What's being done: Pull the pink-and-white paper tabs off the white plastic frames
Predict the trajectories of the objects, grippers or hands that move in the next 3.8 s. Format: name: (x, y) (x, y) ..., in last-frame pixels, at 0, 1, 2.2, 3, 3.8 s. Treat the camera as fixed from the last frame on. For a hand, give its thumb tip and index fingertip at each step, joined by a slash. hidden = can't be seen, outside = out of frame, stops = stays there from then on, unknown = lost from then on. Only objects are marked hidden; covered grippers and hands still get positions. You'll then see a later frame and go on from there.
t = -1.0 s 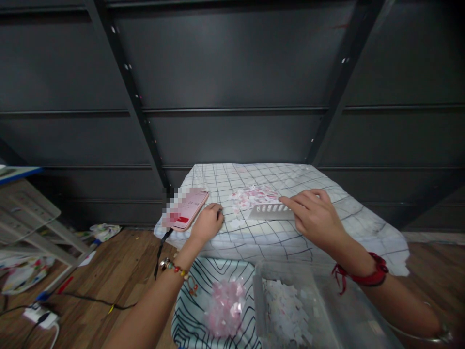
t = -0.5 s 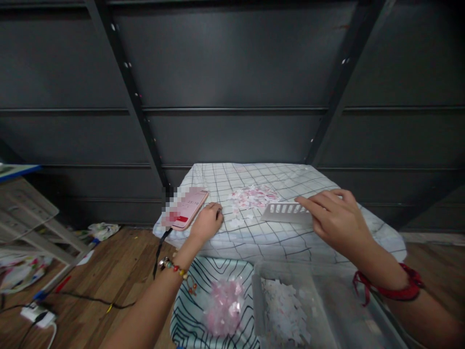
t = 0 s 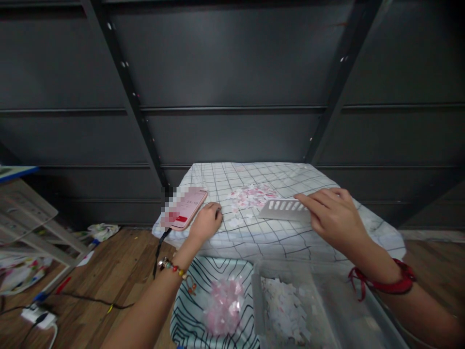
white slotted plastic frame: (286, 208) (286, 203) (269, 205) (265, 224) (265, 205)
right hand: (310, 206)/(295, 198) (311, 202)/(298, 194) (294, 203)/(279, 197) (292, 218)/(278, 216) (288, 201)/(275, 195)

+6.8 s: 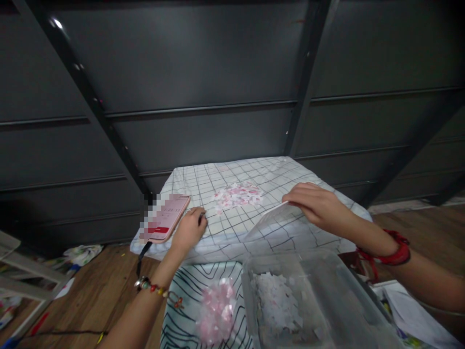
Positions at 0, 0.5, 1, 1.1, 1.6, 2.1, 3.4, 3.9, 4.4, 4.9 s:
white slotted plastic frame: (274, 218) (278, 187) (255, 181) (246, 184) (232, 189) (232, 198) (241, 194) (251, 201) (243, 211) (243, 204)
left hand: (203, 216)/(208, 212) (204, 216)/(208, 212) (201, 199)/(204, 202) (200, 196)/(205, 193) (204, 198)/(206, 196) (205, 199)/(206, 195) (204, 202)/(206, 199) stops
right hand: (295, 201)/(282, 207) (300, 182)/(286, 178) (274, 174)/(261, 170) (264, 173)/(250, 170) (253, 180)/(243, 177) (247, 187)/(235, 186) (256, 181)/(242, 178) (276, 190)/(259, 190) (271, 199)/(254, 201) (271, 194)/(254, 196)

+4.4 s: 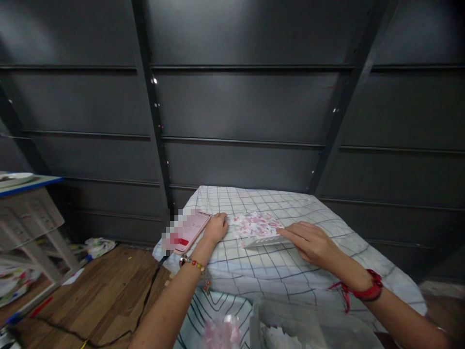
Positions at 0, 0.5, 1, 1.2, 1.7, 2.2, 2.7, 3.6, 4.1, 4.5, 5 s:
white slotted plastic frame: (267, 241) (267, 234) (265, 240) (265, 242) (263, 241) (261, 239) (270, 237) (276, 250) (274, 245) (276, 245) (273, 242)
left hand: (224, 223)/(228, 219) (224, 224)/(228, 219) (224, 224)/(227, 219) (224, 224)/(227, 218) (224, 224)/(228, 219) (224, 224)/(227, 219) (224, 224)/(227, 218) (224, 224)/(228, 219) (225, 222)/(229, 217) (231, 237)/(240, 232) (225, 245)/(232, 240)
right hand: (297, 236)/(279, 234) (297, 231)/(279, 229) (297, 236)/(279, 234) (296, 238)/(277, 236) (292, 241)/(274, 236) (284, 240)/(269, 235) (296, 238)/(277, 232) (303, 248)/(286, 240) (306, 246)/(286, 240) (307, 246)/(286, 239) (302, 239)/(283, 232)

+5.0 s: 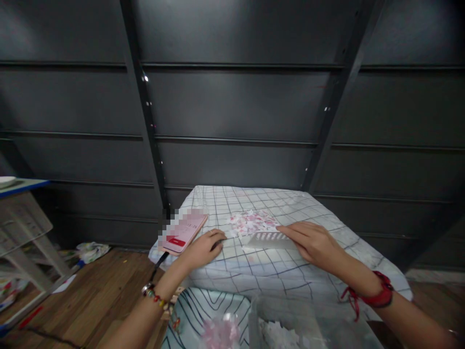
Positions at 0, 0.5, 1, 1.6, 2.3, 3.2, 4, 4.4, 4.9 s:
white slotted plastic frame: (269, 239) (269, 236) (272, 240) (263, 241) (263, 245) (271, 271) (256, 242) (287, 242) (294, 250)
left hand: (222, 245)/(229, 240) (221, 244)/(227, 239) (221, 244)/(227, 239) (221, 243)/(227, 240) (219, 242)/(225, 240) (219, 241)/(225, 239) (220, 241)/(226, 239) (220, 241)/(226, 239) (237, 253)/(246, 247)
right hand: (297, 235)/(279, 230) (299, 231)/(277, 226) (299, 236)/(281, 231) (288, 238)/(270, 234) (293, 242)/(272, 236) (308, 270)/(286, 263) (286, 235)/(267, 234) (313, 228)/(298, 229) (318, 232)/(299, 235)

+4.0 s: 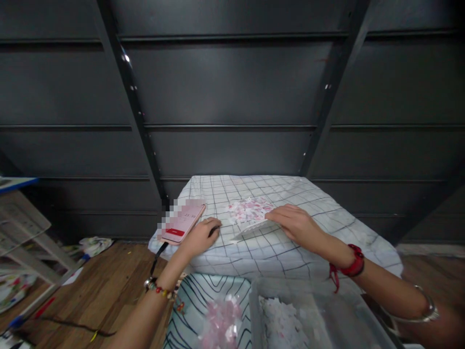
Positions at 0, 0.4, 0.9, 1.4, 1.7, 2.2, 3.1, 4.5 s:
white slotted plastic frame: (254, 229) (286, 227) (292, 234) (264, 212) (269, 216) (288, 230) (256, 209) (260, 210)
left hand: (218, 230)/(224, 227) (219, 230)/(225, 227) (235, 240)/(244, 234) (224, 224)/(229, 217) (220, 222)/(224, 217) (231, 237)/(238, 233) (220, 215)/(224, 210) (217, 217)/(221, 213)
right hand: (285, 220)/(265, 220) (312, 211)/(297, 213) (317, 215)/(297, 219) (288, 206)/(269, 203) (296, 209)/(274, 205) (311, 213)/(291, 214) (275, 203)/(262, 200) (282, 205)/(265, 201)

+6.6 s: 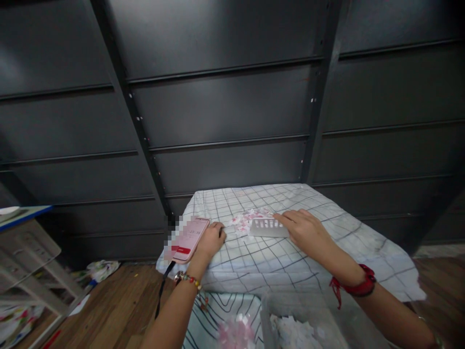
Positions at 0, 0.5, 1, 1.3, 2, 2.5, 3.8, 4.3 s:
white slotted plastic frame: (269, 227) (277, 233) (277, 228) (292, 242) (266, 229) (268, 235) (263, 228) (268, 226)
left hand: (222, 232)/(225, 227) (222, 232)/(225, 227) (223, 231)/(226, 228) (229, 234)/(235, 230) (228, 236)/(232, 228) (225, 243)/(232, 236) (224, 245)/(230, 238) (230, 239)/(234, 230)
right hand: (292, 221)/(275, 218) (302, 227)/(281, 222) (306, 221)/(284, 216) (315, 228)/(295, 229) (292, 224)/(272, 221) (296, 229)/(274, 226) (287, 223)/(270, 218) (290, 219)/(274, 215)

